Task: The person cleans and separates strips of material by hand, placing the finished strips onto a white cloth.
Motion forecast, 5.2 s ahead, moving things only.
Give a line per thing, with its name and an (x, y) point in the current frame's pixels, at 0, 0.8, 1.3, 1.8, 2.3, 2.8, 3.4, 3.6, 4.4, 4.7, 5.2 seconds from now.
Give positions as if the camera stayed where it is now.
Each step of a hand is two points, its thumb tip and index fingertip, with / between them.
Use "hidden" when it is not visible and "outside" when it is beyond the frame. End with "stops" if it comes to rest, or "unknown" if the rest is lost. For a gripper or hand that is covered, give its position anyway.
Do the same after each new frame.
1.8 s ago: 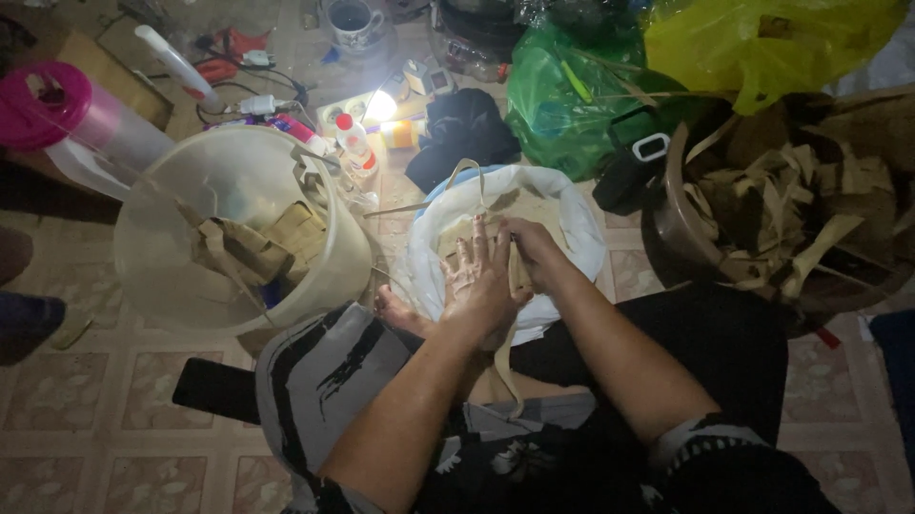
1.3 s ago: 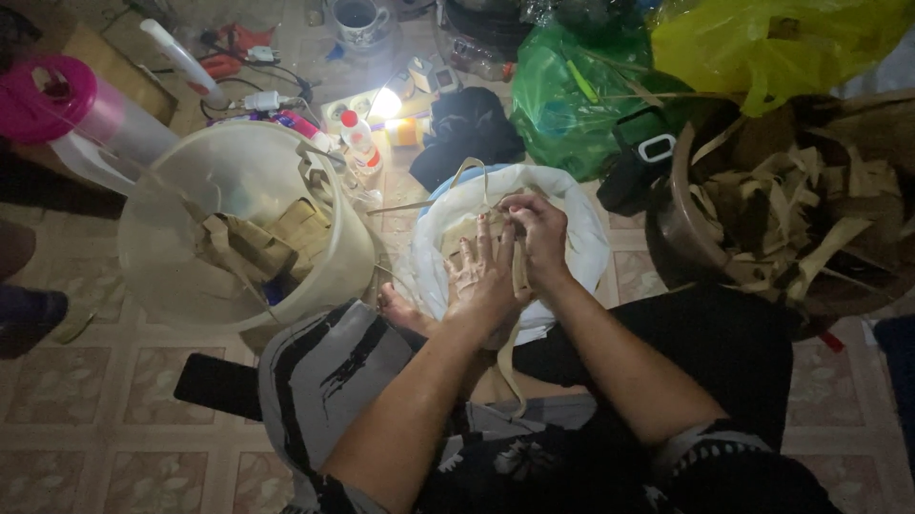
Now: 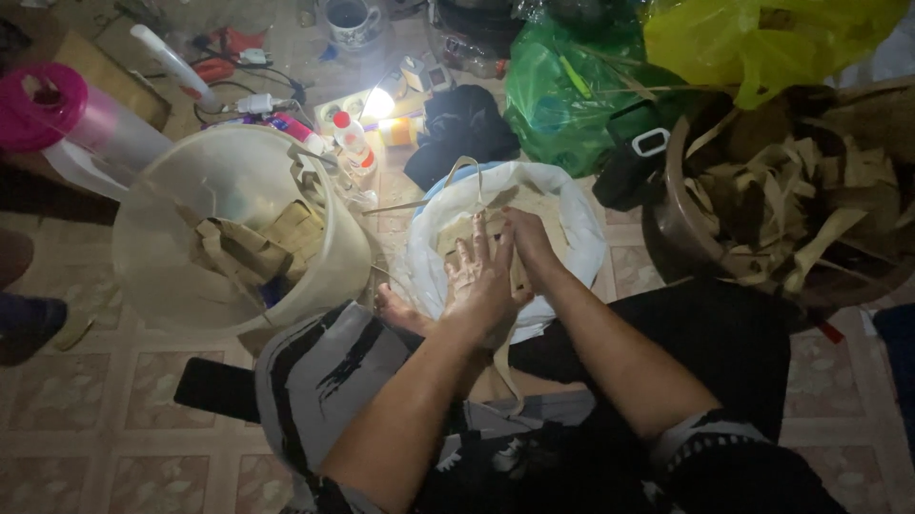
left hand: (533, 298)/(507, 227) (529, 297)/(505, 229) (529, 300)/(504, 231) (529, 303)/(505, 233) (529, 303)/(506, 233) (529, 302)/(505, 232) (528, 302)/(506, 232) (529, 302)/(506, 233) (524, 297)/(499, 227) (525, 297)/(498, 224) (521, 293)/(488, 219)
right hand: (509, 213)/(494, 221) (507, 215)/(498, 215) (502, 219)/(500, 214) (502, 218)/(498, 216) (503, 221)/(496, 222) (502, 221)/(488, 228) (499, 219)/(497, 215) (505, 218)/(496, 218) (504, 212)/(497, 203) (507, 240)/(494, 227) (500, 218)/(490, 213)

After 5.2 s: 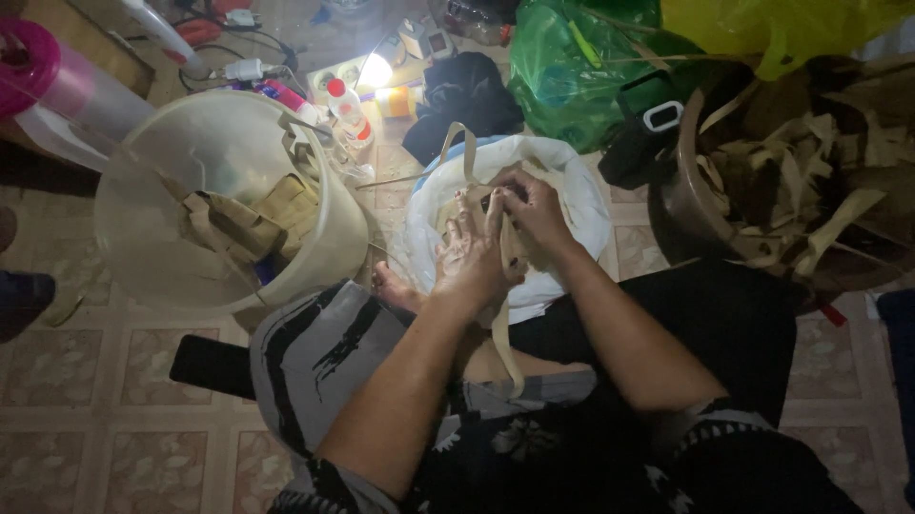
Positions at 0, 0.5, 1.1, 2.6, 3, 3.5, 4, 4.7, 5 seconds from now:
left hand: (522, 272)/(489, 194) (514, 235)/(490, 199) (515, 245)/(490, 197) (519, 254)/(490, 200) stops
right hand: (501, 193)/(492, 187) (502, 190)/(493, 187) (485, 185)/(492, 187) (526, 165)/(510, 152) (494, 202)/(488, 207) (517, 174)/(505, 165) (504, 182)/(505, 187) (519, 191)/(522, 179) (506, 190)/(502, 186)

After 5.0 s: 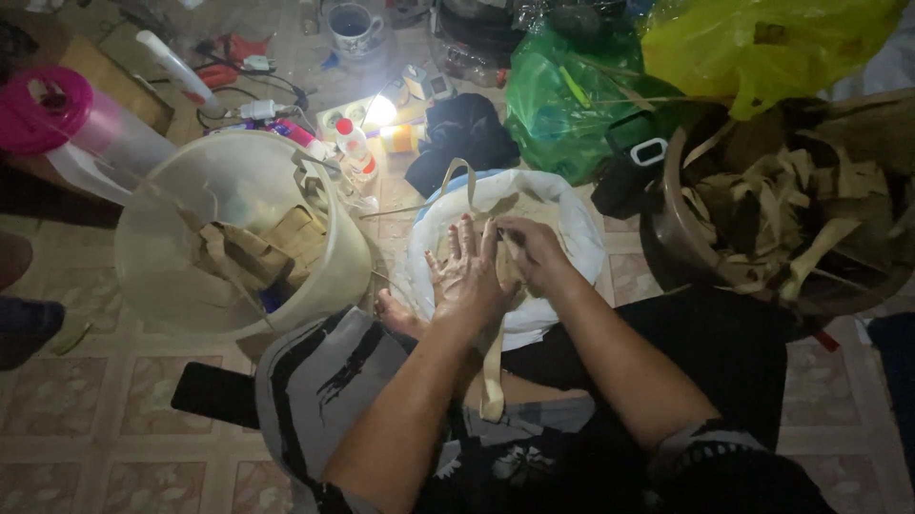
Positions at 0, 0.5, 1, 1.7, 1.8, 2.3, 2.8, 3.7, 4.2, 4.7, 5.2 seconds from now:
right hand: (505, 222)/(500, 218) (511, 219)/(497, 210) (516, 247)/(496, 225) (511, 226)/(510, 219) (500, 219)/(497, 214) (510, 220)/(491, 217) (504, 219)/(493, 222) (503, 219)/(490, 240) stops

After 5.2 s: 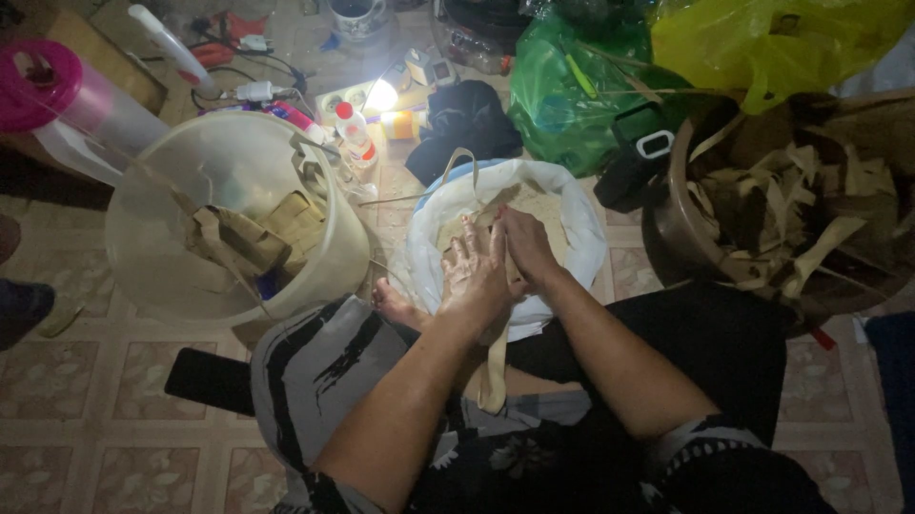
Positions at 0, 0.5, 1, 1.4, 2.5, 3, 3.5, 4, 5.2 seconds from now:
left hand: (528, 290)/(496, 221) (528, 289)/(496, 220) (527, 292)/(496, 223) (530, 292)/(497, 223) (528, 290)/(497, 220) (527, 295)/(498, 221) (527, 295)/(499, 218) (530, 286)/(496, 216) (522, 268)/(493, 206)
right hand: (506, 211)/(496, 230) (505, 212)/(495, 230) (505, 213)/(495, 231) (506, 207)/(496, 230) (505, 202)/(497, 234) (506, 207)/(499, 234) (505, 210)/(489, 222) (511, 216)/(496, 202) (529, 191)/(528, 187)

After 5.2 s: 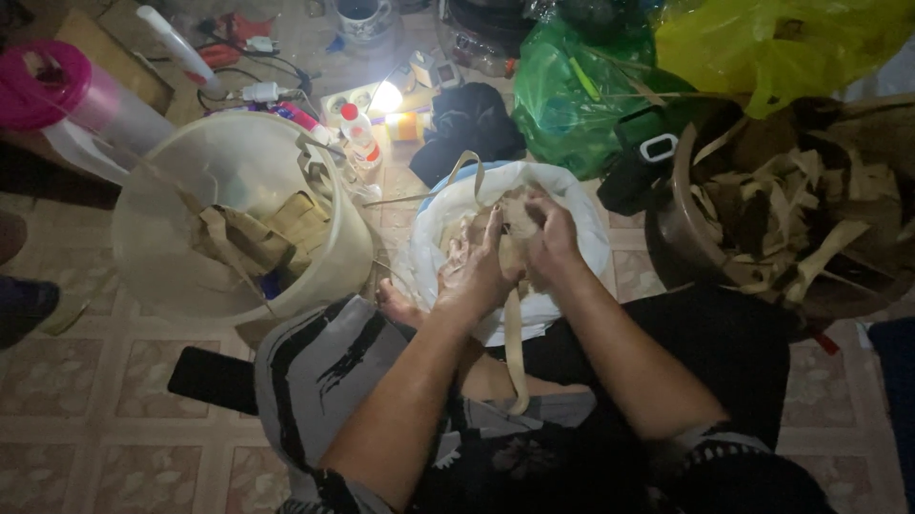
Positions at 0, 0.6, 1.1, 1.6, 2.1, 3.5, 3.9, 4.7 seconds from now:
right hand: (529, 197)/(528, 192) (491, 213)/(497, 214) (533, 188)/(510, 185) (493, 215)/(490, 217) (527, 191)/(511, 179) (487, 207)/(488, 216) (525, 199)/(508, 180) (503, 206)/(494, 206)

